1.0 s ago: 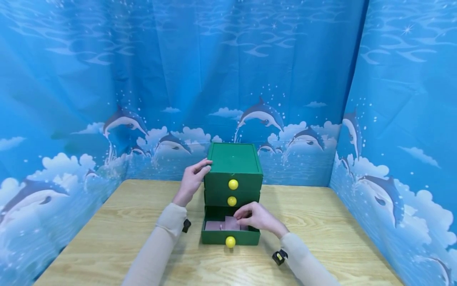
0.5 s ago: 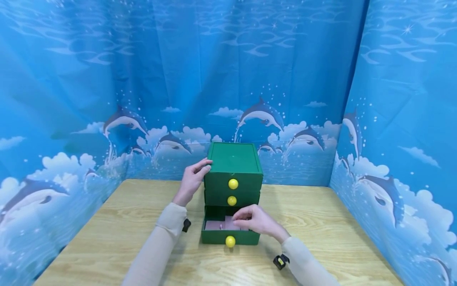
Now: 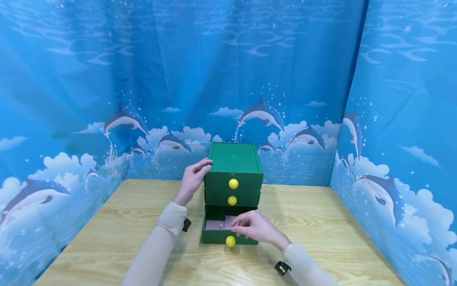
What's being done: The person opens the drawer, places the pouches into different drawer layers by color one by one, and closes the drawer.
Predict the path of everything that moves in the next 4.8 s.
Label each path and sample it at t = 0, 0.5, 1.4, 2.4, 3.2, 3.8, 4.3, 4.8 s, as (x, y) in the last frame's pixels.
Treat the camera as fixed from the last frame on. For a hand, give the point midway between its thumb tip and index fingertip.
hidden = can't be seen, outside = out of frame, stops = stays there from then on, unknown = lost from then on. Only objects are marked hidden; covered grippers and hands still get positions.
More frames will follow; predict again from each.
green drawer with yellow knob: (230, 234) (230, 234) (230, 233) (230, 225) (231, 221) (231, 217) (231, 214) (231, 213)
right hand: (230, 230) (229, 241) (226, 243) (226, 235) (226, 229) (226, 224) (227, 219) (227, 217)

